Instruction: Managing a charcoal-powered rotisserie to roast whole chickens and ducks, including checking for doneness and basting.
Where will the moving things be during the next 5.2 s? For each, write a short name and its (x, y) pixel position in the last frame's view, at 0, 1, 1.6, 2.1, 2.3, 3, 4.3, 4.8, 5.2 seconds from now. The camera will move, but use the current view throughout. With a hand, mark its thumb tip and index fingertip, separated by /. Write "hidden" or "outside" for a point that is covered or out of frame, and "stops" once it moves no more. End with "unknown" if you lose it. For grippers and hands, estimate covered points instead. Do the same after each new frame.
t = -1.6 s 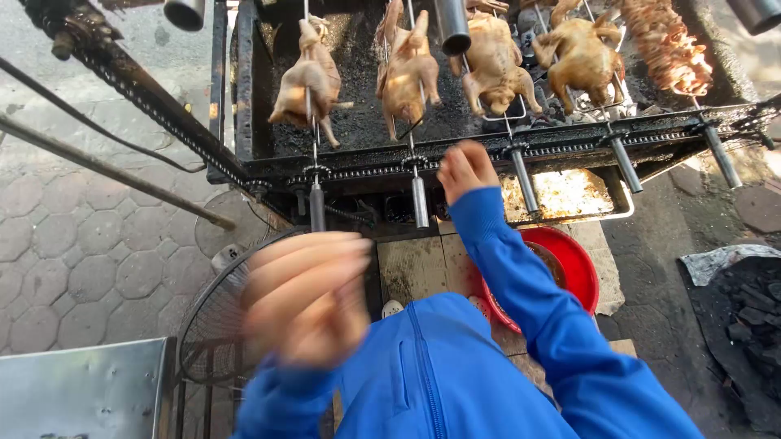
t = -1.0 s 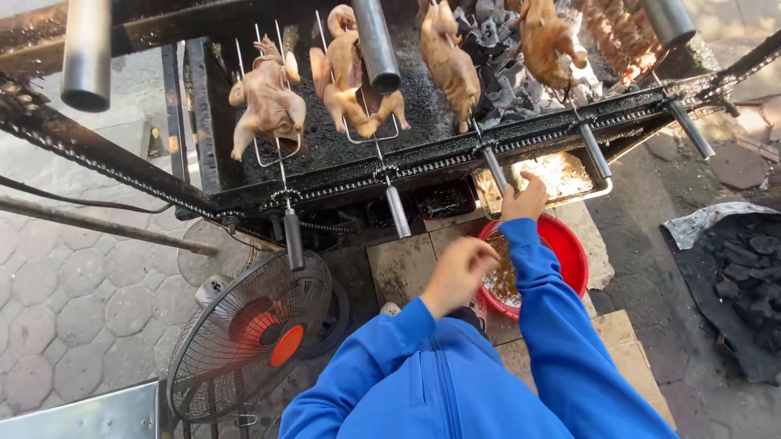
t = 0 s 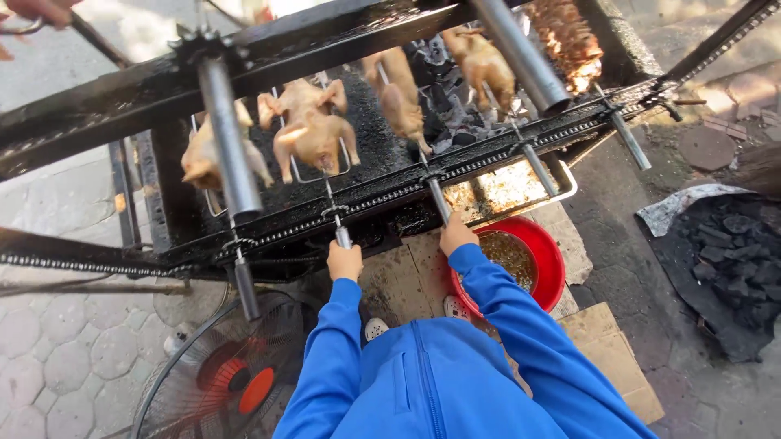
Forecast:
pale duck on a spit: (398, 95) (398, 99) (411, 96) (397, 97) (392, 94) (391, 105) (379, 96) (388, 98) (403, 99)

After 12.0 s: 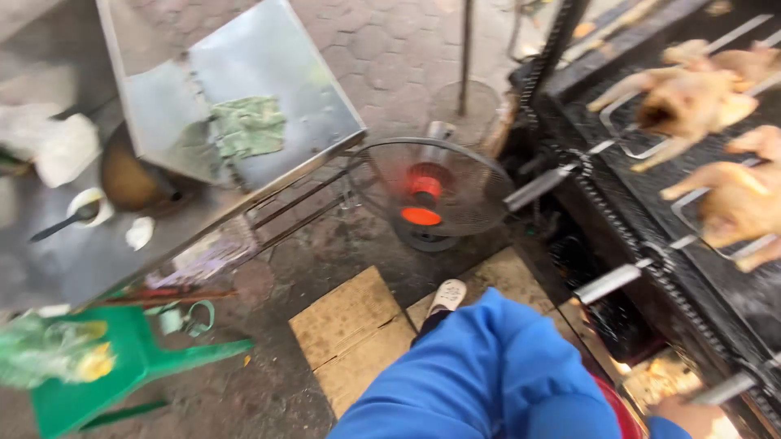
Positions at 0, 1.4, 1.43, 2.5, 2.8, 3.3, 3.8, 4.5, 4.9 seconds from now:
left hand: outside (572, 294)/(572, 273) stops
right hand: (686, 394)/(716, 414) (621, 392)/(636, 409) (620, 392)/(636, 409) (619, 397)/(635, 411) (620, 398)/(634, 411) (616, 394)/(629, 410) stops

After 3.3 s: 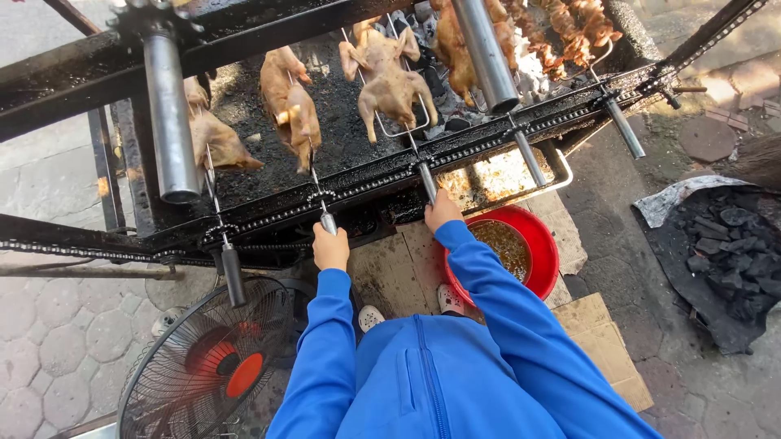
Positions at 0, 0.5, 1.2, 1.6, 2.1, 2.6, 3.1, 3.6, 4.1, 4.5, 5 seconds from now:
golden roasted duck on a spit: (461, 55) (461, 55) (461, 55) (461, 55) (461, 55) (461, 55) (461, 55) (461, 55) (461, 55) (461, 55) (493, 30)
pale duck on a spit: (388, 80) (386, 70) (380, 72) (372, 80) (394, 82) (380, 74) (384, 72) (409, 64) (438, 57) (424, 51) (426, 30)
left hand: (339, 228)/(325, 227) (339, 227)/(328, 227) (336, 226)/(324, 225) (336, 225)/(323, 224) (337, 224)/(323, 222) (336, 224)/(322, 224) (337, 224)/(324, 224) (335, 219)/(318, 217) (335, 218)/(320, 218) (338, 218)/(319, 216) (442, 187)/(429, 182)
right hand: (428, 205)/(440, 199) (429, 209)/(440, 201) (432, 207)/(442, 202) (428, 208)/(440, 202) (428, 211)/(440, 203) (428, 212)/(439, 205) (429, 210)/(440, 203) (428, 204)/(440, 194) (427, 193)/(438, 197) (429, 201)/(438, 203) (539, 159)/(550, 148)

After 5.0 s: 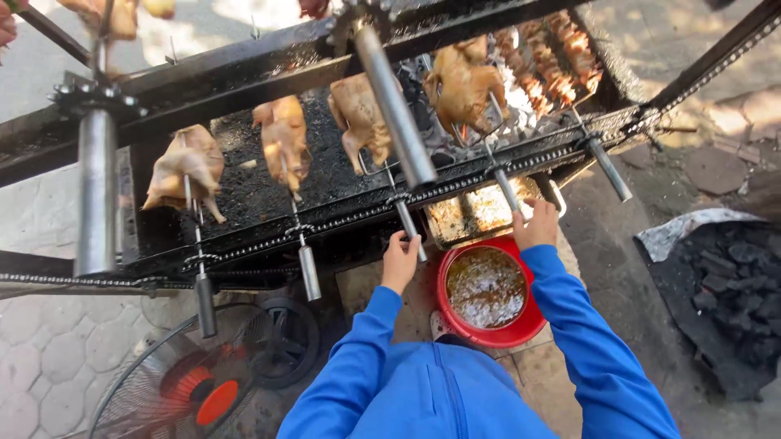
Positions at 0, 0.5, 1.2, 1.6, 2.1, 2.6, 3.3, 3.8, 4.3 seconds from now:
golden roasted duck on a spit: (464, 88) (464, 94) (550, 75) (616, 111) (626, 125) (628, 180) (629, 226) (661, 227) (604, 135)
pale duck on a spit: (361, 119) (398, 79) (493, 27) (462, 79) (470, 74) (478, 89) stops
left hand: (417, 238)/(405, 231) (417, 209)/(408, 210) (462, 209)/(451, 203) (495, 189)/(479, 187) (502, 193)/(491, 191) (477, 264)/(476, 256) (542, 356)/(546, 345) outside/(664, 430) (617, 362)/(614, 331)
right hand: (516, 212)/(527, 201) (490, 201)/(491, 200) (581, 236)/(581, 224) (613, 311)/(617, 302) (611, 324)/(618, 317) (608, 371)/(614, 364) (615, 414)/(620, 406) (639, 423)/(644, 413) (594, 332)/(597, 326)

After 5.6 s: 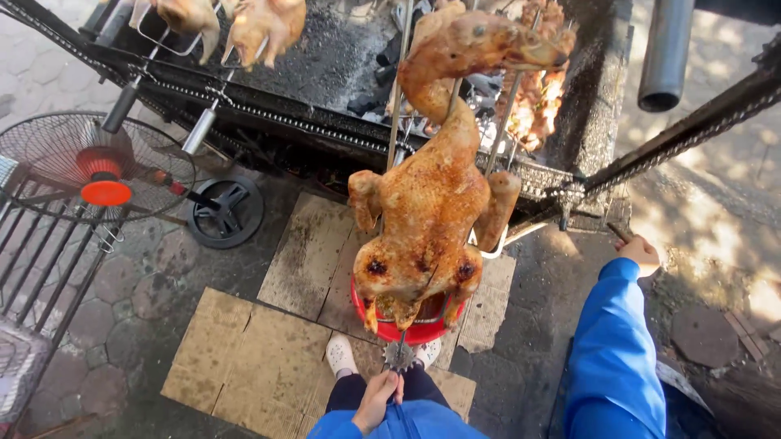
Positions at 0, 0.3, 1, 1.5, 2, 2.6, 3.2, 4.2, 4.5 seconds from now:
golden roasted duck on a spit: (430, 213) (455, 187) (471, 195) (467, 196) (468, 202) (466, 199) (462, 196) (471, 197) (472, 200)
thin knife: (617, 229) (623, 280) (198, 413) outside outside outside outside outside outside
left hand: (395, 374)/(399, 391) (398, 355)/(399, 374) (377, 358)/(377, 382) stops
right hand: (639, 236)/(636, 236) (620, 293)/(612, 279) (424, 350)/(424, 332) (395, 390)/(420, 363) (376, 412)/(393, 380) (420, 389)/(422, 368) (448, 404)/(454, 386) (461, 408)/(469, 389) (392, 370)/(397, 349)

